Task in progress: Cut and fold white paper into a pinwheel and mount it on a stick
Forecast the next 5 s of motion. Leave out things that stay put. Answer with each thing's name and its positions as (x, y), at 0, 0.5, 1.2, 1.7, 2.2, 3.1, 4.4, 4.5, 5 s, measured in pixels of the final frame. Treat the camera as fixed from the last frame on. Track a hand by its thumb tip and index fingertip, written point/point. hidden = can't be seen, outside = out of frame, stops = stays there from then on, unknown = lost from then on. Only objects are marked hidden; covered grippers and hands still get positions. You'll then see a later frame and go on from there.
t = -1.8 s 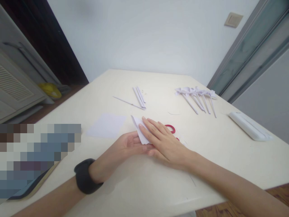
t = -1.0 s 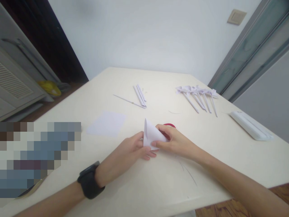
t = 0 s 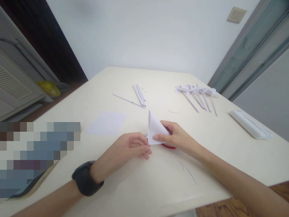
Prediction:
white paper square, folded diagonally: (155, 129) (154, 131) (155, 133) (151, 127) (148, 122) (158, 137) (163, 151) (162, 150) (159, 138)
left hand: (151, 147)/(149, 148) (149, 144)/(147, 147) (147, 141)/(143, 146) (144, 138)/(140, 142) (141, 133)/(138, 139) (148, 147)/(144, 151) (148, 155)/(145, 159) (148, 153)/(145, 158) (149, 145)/(146, 147)
right hand: (156, 138)/(157, 136) (155, 139)/(157, 138) (160, 129)/(167, 135) (160, 127)/(168, 135) (163, 125)/(166, 134) (159, 131)/(164, 134) (166, 122)/(163, 132) (167, 120)/(163, 131) (162, 126)/(166, 133)

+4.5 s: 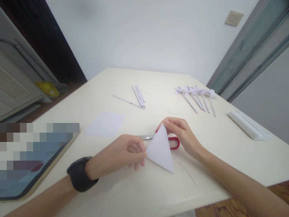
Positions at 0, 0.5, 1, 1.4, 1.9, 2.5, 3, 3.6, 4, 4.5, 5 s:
white paper square, folded diagonally: (161, 150) (158, 139) (150, 137) (149, 140) (148, 131) (152, 127) (145, 122) (146, 126) (147, 127) (159, 113) (155, 122)
left hand: (147, 154)/(144, 158) (148, 146)/(145, 147) (141, 131)/(139, 132) (144, 136)/(141, 140) (151, 143)/(152, 141) (150, 140)/(156, 134) (144, 135)/(143, 139) (147, 139)/(147, 142) (146, 139)/(145, 145) (140, 131)/(138, 138) (147, 135)/(150, 136)
right hand: (166, 121)/(162, 132) (161, 126)/(165, 134) (154, 135)/(154, 143) (154, 136)/(151, 141) (157, 129)/(155, 133) (149, 142)/(147, 137) (164, 125)/(168, 133) (154, 135)/(157, 143) (153, 136)/(153, 140) (165, 121)/(170, 132) (157, 130)/(159, 140)

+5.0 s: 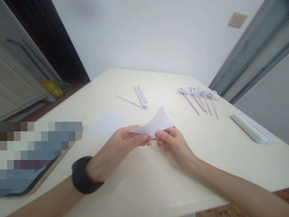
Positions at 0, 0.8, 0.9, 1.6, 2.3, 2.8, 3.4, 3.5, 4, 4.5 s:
white paper square, folded diagonally: (157, 123) (152, 129) (153, 131) (143, 122) (129, 121) (128, 118) (125, 116) (121, 113) (112, 110) (114, 112)
red-handled scissors: (156, 139) (156, 139) (156, 139) (156, 139) (156, 139) (156, 139) (161, 139) (160, 137) (158, 134) (155, 146)
left hand: (149, 136)/(152, 137) (151, 135)/(152, 125) (153, 137)/(153, 127) (150, 133)/(151, 126) (147, 132)/(147, 133) (144, 129)/(145, 132) (142, 131)/(143, 125) (141, 130)/(143, 123) (134, 124)/(135, 125) (138, 127)/(139, 119)
right hand: (159, 131)/(161, 141) (151, 142)/(147, 134) (150, 142)/(146, 134) (153, 139)/(154, 140) (163, 128)/(160, 126) (168, 128)/(165, 134) (167, 141)/(161, 136) (166, 139)/(162, 134) (159, 139)/(160, 144) (154, 147)/(153, 156)

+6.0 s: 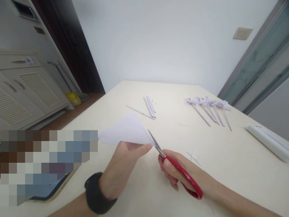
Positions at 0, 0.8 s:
right hand: (163, 162)/(168, 173) (160, 168)/(167, 173)

